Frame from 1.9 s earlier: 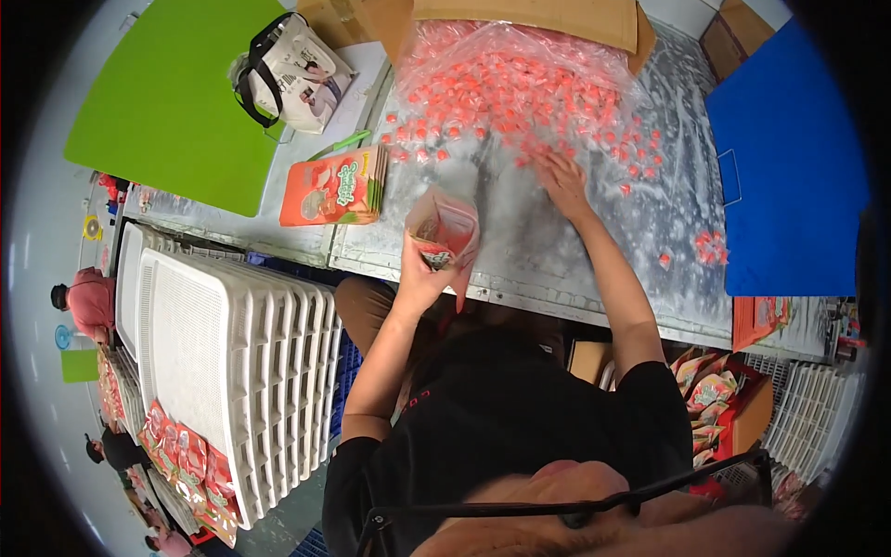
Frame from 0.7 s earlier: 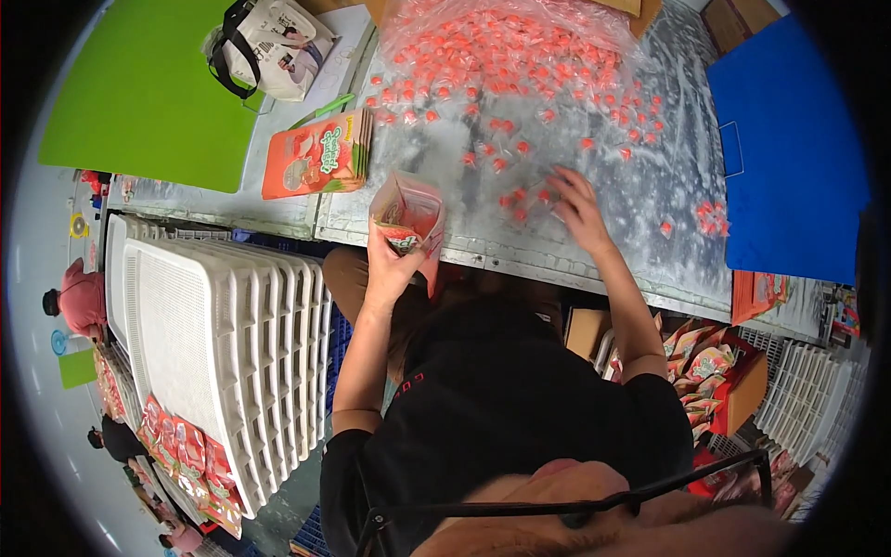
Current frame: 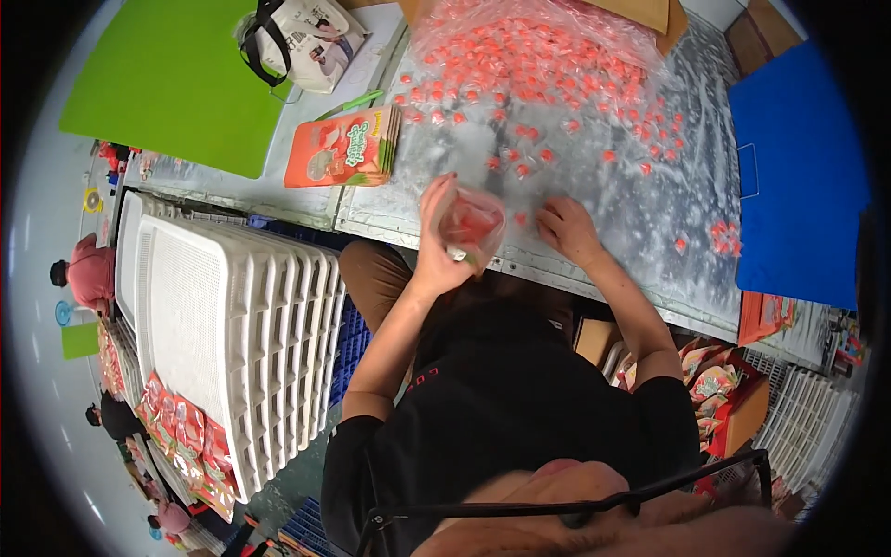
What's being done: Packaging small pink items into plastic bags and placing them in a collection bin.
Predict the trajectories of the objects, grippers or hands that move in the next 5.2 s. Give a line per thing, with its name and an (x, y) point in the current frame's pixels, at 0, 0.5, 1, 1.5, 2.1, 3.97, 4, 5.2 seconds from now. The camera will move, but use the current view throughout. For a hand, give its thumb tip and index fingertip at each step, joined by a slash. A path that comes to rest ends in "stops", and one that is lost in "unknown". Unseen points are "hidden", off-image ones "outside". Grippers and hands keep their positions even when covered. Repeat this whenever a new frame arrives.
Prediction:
red printed candy pouch: (469, 228) (470, 212) (501, 196) (485, 193) (487, 256) (291, 299) (282, 302) (191, 438)
handful of pink wrapped candies: (546, 220) (525, 219) (530, 177) (498, 188) hidden hidden hidden hidden
left hand: (479, 243)/(451, 183) (484, 234)/(453, 176) (514, 230)/(488, 163) (518, 217)/(452, 164) (487, 248)/(492, 233) (267, 273)/(280, 242) (257, 280)/(272, 243) (181, 388)/(171, 392)
right hand: (542, 229)/(537, 214) (519, 219)/(518, 210) (538, 162)/(524, 157) (496, 206)/(488, 182) (515, 243)/(508, 243) (328, 236)/(308, 203) (319, 255)/(292, 216) (461, 192)/(447, 175)

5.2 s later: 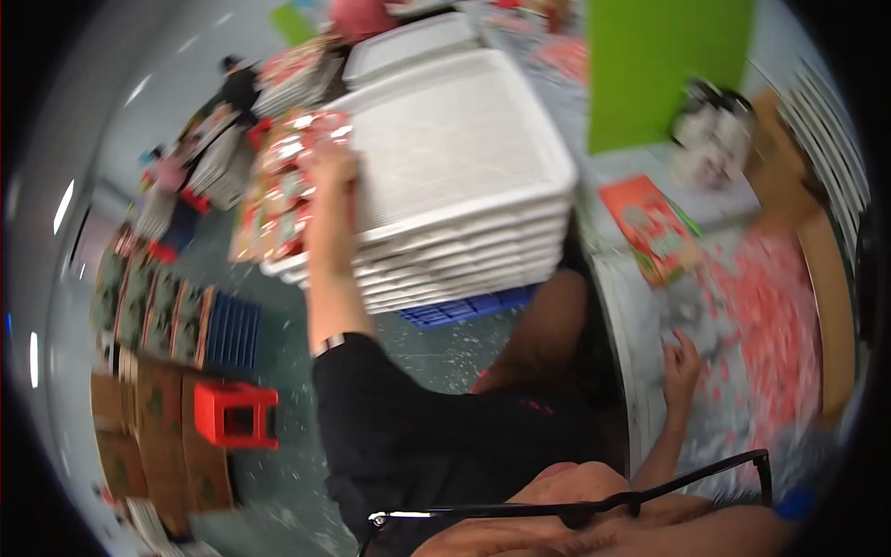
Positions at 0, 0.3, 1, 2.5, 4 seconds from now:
red printed candy pouch: (295, 184) (320, 184) stops
red printed candy pouch: (647, 226) (647, 226) (637, 214) (612, 370) (627, 348)
left hand: (340, 154)/(327, 143) (542, 128)/(541, 115) (658, 250)/(653, 245) (663, 373)/(671, 359) (616, 358)/(658, 327)
right hand: (667, 345)/(673, 327) (684, 364)/(692, 351) (669, 373)/(674, 365) (629, 375)/(630, 367) (687, 366)/(698, 349)

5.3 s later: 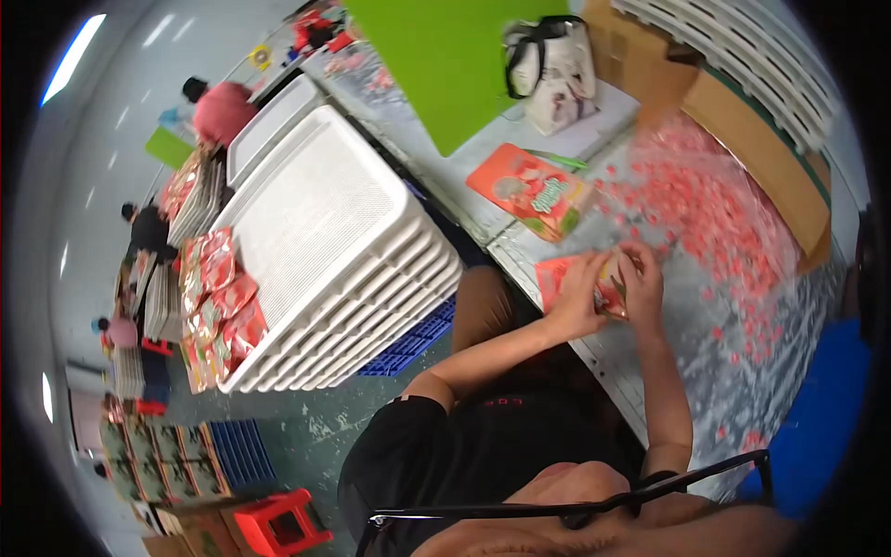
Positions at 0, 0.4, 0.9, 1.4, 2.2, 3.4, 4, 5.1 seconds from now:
red printed candy pouch: (585, 284) (569, 248) (568, 272) (561, 278) (549, 285) (541, 274) (570, 285) (578, 288)
handful of pink wrapped candies: hidden hidden hidden (614, 193) (622, 286) (618, 281) (634, 289) hidden
left hand: (609, 309)/(603, 248) (581, 276)/(554, 217) (578, 300)/(561, 234) (567, 302)/(546, 244) (554, 310)/(545, 247) (545, 302)/(531, 239) (577, 314)/(586, 258) (577, 312)/(578, 249)
right hand: (622, 255)/(621, 247) (649, 222)/(637, 211) (613, 274)/(612, 262) (594, 201)/(595, 182) (670, 288)/(667, 267) (629, 269)/(631, 242) (622, 282)/(624, 281) (667, 284)/(674, 266)

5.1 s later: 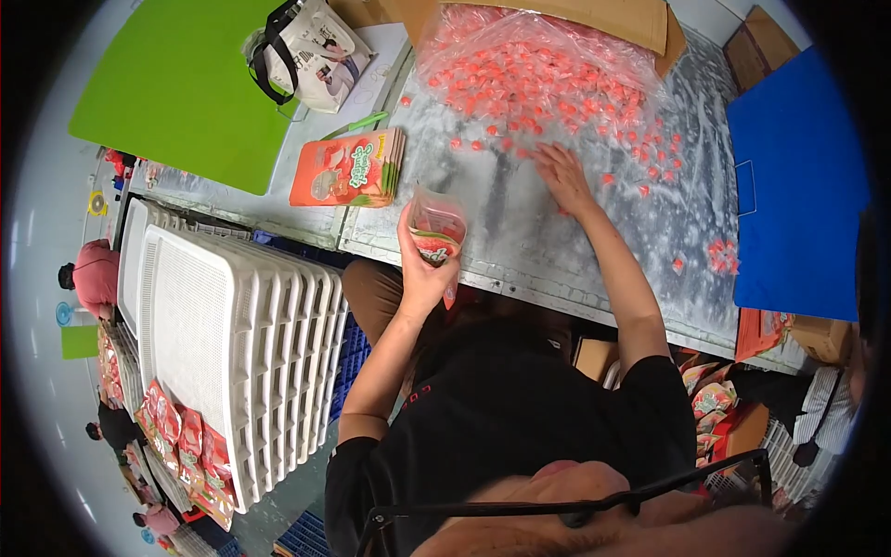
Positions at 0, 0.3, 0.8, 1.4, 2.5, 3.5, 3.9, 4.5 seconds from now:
red printed candy pouch: (436, 234) (434, 234) (436, 236) (458, 251) (490, 210) (495, 246) (490, 253) (459, 236)
handful of pink wrapped candies: (546, 160) (547, 209) (538, 214) (528, 216) (514, 192) hidden hidden hidden
left hand: (451, 255)/(412, 200) (449, 257)/(411, 201) (451, 259)/(416, 202) (474, 261)/(432, 206) (519, 234)/(478, 175) (491, 254)/(492, 209) (501, 244)/(491, 219) (442, 214)/(442, 207)
right hand: (538, 169)/(537, 148) (558, 200)/(557, 170) (523, 197)/(519, 162) (517, 228)/(514, 204) (505, 199)/(508, 181) (506, 235)/(497, 236) (509, 246)/(501, 240) (482, 195)/(481, 191)

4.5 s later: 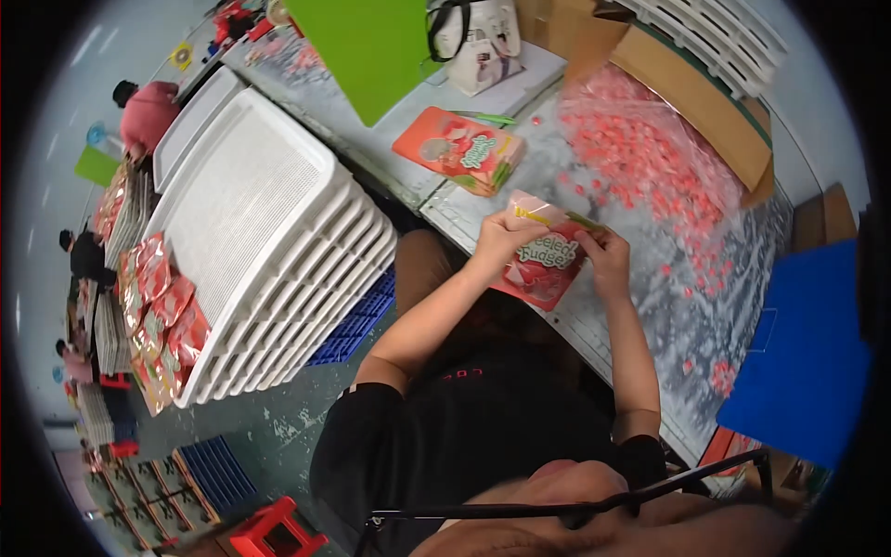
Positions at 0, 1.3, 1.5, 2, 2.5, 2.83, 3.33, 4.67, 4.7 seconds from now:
red printed candy pouch: (543, 255) (500, 242) (500, 234) (448, 215) (435, 223) (369, 210) (170, 319) (181, 318) (181, 318)
left hand: (542, 229)/(543, 225) (456, 207)/(490, 209) (459, 206)/(492, 196) (438, 202)/(483, 183) (387, 208)/(417, 203) (300, 206)/(329, 186) (154, 323)/(130, 349) (376, 176)/(356, 159) (431, 176)/(414, 158)
right hand: (578, 232)/(577, 229) (536, 200)/(535, 201) (528, 188)/(533, 170) (446, 230)/(467, 155) (469, 162)/(461, 158) (413, 125)/(400, 114) (521, 182)/(512, 180) (596, 240)/(587, 239) (594, 240)/(585, 238)

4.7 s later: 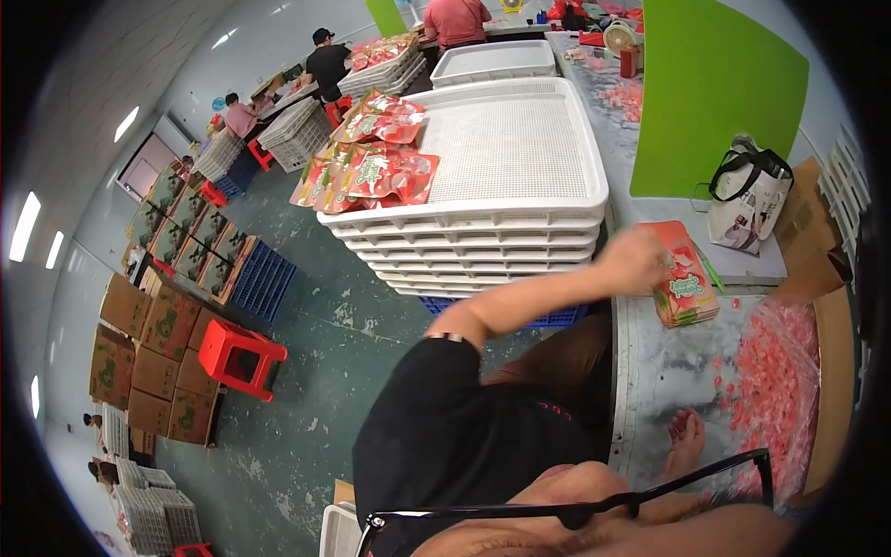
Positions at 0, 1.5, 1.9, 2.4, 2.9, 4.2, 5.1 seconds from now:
red printed candy pouch: (679, 273) (673, 328) (673, 346) (615, 401) (600, 385) (598, 399) (625, 396)
handful of pink wrapped candies: hidden hidden hidden hidden (718, 405) (669, 469) (654, 445)
left hand: (644, 263)/(644, 241) (674, 349)/(664, 347) (673, 401)/(687, 388) (622, 417)/(672, 405) (614, 392)/(655, 365) (607, 403)/(652, 386) (622, 424)/(670, 412)
right hand: (692, 417)/(688, 411) (649, 367)/(663, 356) (654, 375)/(664, 357) (632, 428)/(635, 428) (705, 397)/(721, 392) (685, 477)/(701, 472) (654, 445)/(664, 437)

